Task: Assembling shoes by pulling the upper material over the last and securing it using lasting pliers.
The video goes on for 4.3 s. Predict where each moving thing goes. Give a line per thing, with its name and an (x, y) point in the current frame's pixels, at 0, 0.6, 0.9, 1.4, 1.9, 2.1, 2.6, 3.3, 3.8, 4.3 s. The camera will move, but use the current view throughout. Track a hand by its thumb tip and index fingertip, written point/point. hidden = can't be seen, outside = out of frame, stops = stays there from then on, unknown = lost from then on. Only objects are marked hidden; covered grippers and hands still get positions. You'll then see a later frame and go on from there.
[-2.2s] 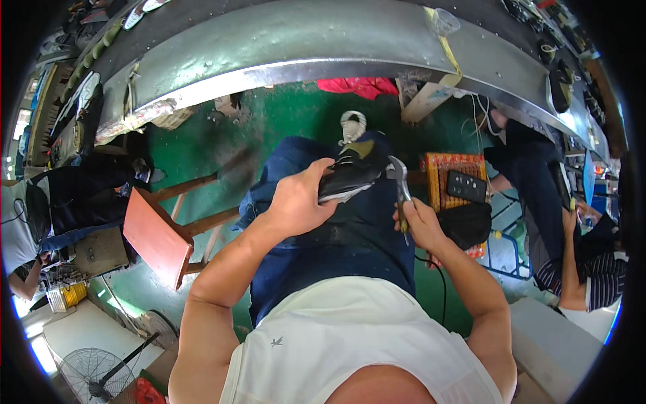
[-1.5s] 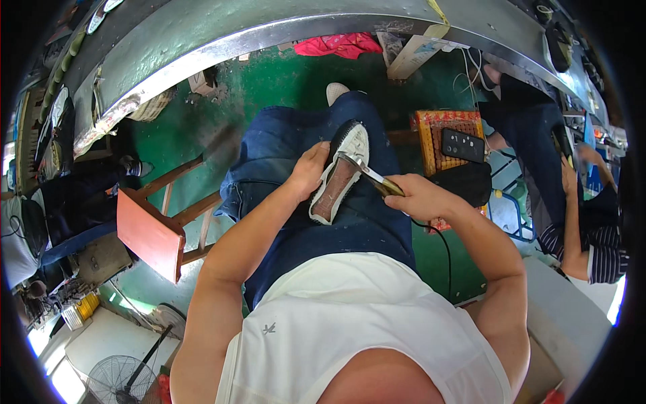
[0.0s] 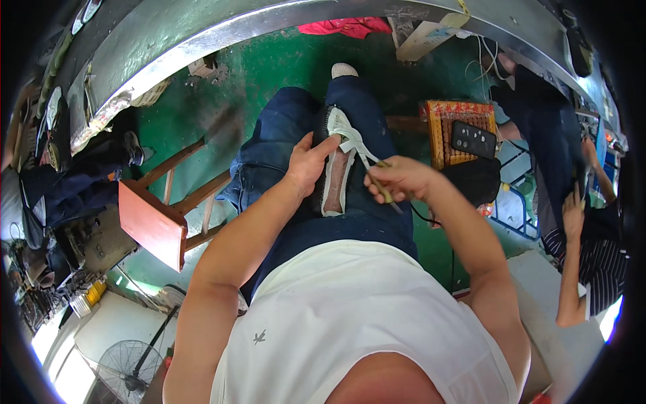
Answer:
metal lasting pliers: (371, 170) (365, 139) (374, 180) (351, 176) (378, 183) (376, 199) (379, 163) (385, 141) stops
black laced shoe on a last: (335, 162) (340, 166) (338, 163) (332, 164) (345, 161) (348, 159) (341, 161) (346, 162) (255, 42) (240, 11)
left hand: (336, 135)/(332, 133) (350, 148)/(337, 141) (347, 144)/(338, 139) (344, 144)/(332, 139) (353, 167)/(336, 133) (359, 167)/(330, 132) (340, 180)/(312, 138) (354, 175)/(321, 138) (217, 46)/(275, 29) (212, 11)/outside
right hand: (368, 173)/(370, 186) (371, 146)/(384, 152) (387, 197)/(392, 191) (373, 185)/(379, 176) (392, 199)/(398, 192) (393, 210)/(401, 201) (385, 183)/(392, 188) (383, 134)/(382, 151) (391, 143)/(389, 159) (389, 146)/(390, 161)

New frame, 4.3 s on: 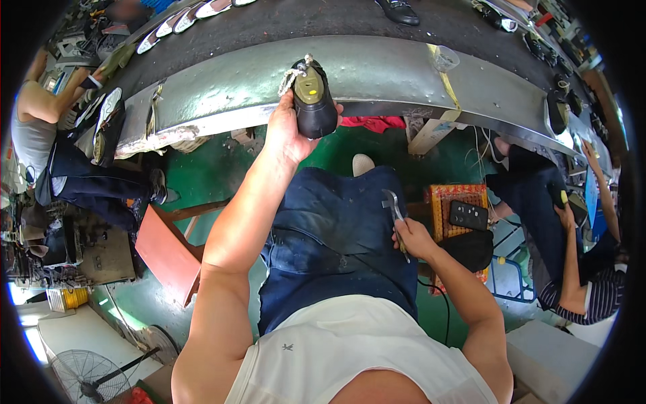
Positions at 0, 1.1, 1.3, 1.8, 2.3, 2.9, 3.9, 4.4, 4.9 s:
metal lasting pliers: (397, 216) (395, 208) (403, 205) (412, 204) (411, 267) (402, 67) (397, 64) stops
black laced shoe on a last: (313, 99) (375, 4) stops
left hand: (287, 90)/(322, 89) (350, 34)/(337, 28) (310, 117)/(312, 110) (259, 206)/(251, 210) (253, 257)/(238, 253) (244, 102)/(228, 91) (241, 83)/(223, 82) stops
right hand: (397, 221)/(397, 234) (397, 212)/(395, 226) (401, 219)/(409, 221) (414, 224)/(422, 216) (423, 287)/(430, 274) (408, 75)/(417, 62) (406, 73)/(414, 62) (404, 71)/(412, 61) unknown

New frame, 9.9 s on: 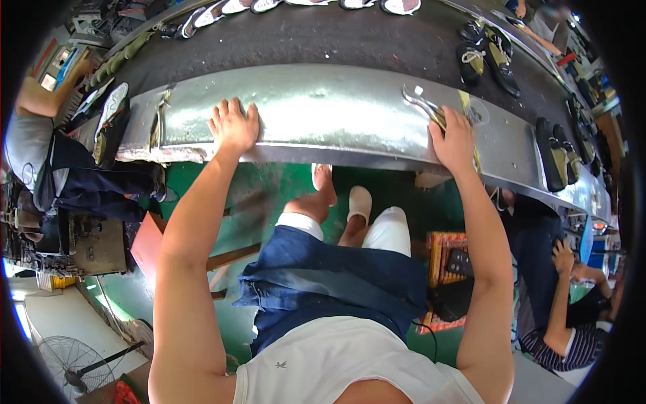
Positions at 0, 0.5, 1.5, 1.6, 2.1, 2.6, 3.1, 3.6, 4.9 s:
metal lasting pliers: (428, 108) (431, 119) (422, 125) (420, 120) (416, 119) (405, 265) (374, 282) (362, 263) (391, 270)
black shoe with white lining on a last: (308, 2) (308, 2) (293, 16) (290, 32) (267, 79) (271, 94) (339, 267) (338, 266) (359, 292)
black shoe with white lining on a last: (266, 4) (266, 4) (265, 12) (261, 26) (223, 75) (220, 88) stops
left hand: (252, 107)/(236, 100) (284, 61)/(275, 44) (284, 23)/(263, 20) (273, 36)/(250, 34) (269, 100)/(248, 77) (287, 61)/(272, 56) (339, 250)/(336, 223) (336, 246)/(341, 221) (351, 317)/(361, 262)
right hand: (434, 123)/(444, 106) (446, 142)/(449, 117) (438, 146)/(441, 122) (436, 143)/(439, 118) (428, 143)/(434, 121) (400, 279)/(394, 270) (376, 309)/(371, 297) (366, 280)/(367, 269) (368, 309)/(375, 271)

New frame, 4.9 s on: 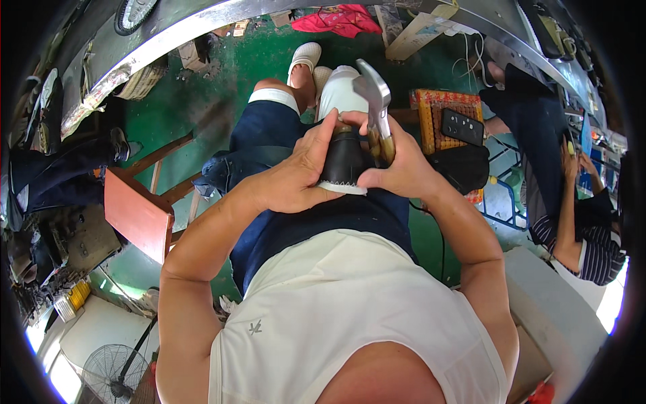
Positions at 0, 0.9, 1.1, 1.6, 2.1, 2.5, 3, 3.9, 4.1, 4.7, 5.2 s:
metal lasting pliers: (378, 116) (367, 135) (364, 132) (361, 156) (342, 166) (349, 155) (351, 146) (351, 129) (357, 127) (352, 113) (386, 134)
black shoe with white lining on a last: (343, 157) (335, 135) (329, 135) (338, 134) (335, 131) (336, 133) (334, 136) (330, 124) (331, 125) (331, 128) (332, 120)
left hand: (340, 195)/(334, 111) (313, 134)/(321, 126) (310, 153)/(323, 129) (334, 167)/(311, 127) (334, 169)/(313, 126) (335, 170)/(313, 125) (324, 153)/(315, 130) (311, 133)/(304, 118) (321, 137)/(313, 114) (331, 151)/(332, 125) (322, 160)/(314, 106)
right hand: (359, 174)/(357, 124) (343, 154)/(349, 141) (354, 155)/(359, 137) (388, 171)/(377, 145) (370, 177)/(354, 161) (375, 162)/(370, 151) (378, 167)/(388, 158) (376, 147)/(372, 137) (376, 140)/(374, 131) (360, 118)/(370, 128) (385, 145)/(384, 159)

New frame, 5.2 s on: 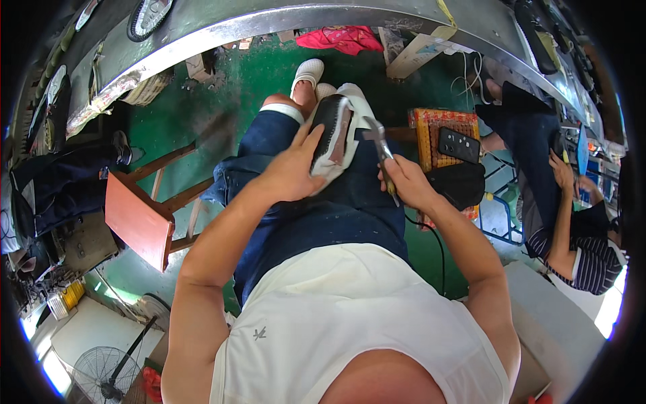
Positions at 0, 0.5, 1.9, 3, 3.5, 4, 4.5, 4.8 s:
metal lasting pliers: (384, 154) (388, 157) (357, 153) (355, 150) (389, 9) outside stops
black shoe with white lining on a last: (332, 139) (326, 157) (338, 146) (340, 151) (299, 81) outside outside outside
black shoe with white lining on a last: (150, 16) (150, 16) (150, 16) (150, 16) (150, 16) (150, 16) (141, 30) (177, 69)
left hand: (321, 177)/(315, 125) (343, 121)/(331, 106) (333, 149)/(329, 118) (331, 184)/(316, 139) (269, 112)/(278, 78) outside outside (169, 12)/outside
right hand: (382, 164)/(382, 177) (388, 178)/(385, 176) (356, 173)/(363, 180) (364, 170)/(373, 169) (396, 28)/(409, 15) outside outside outside

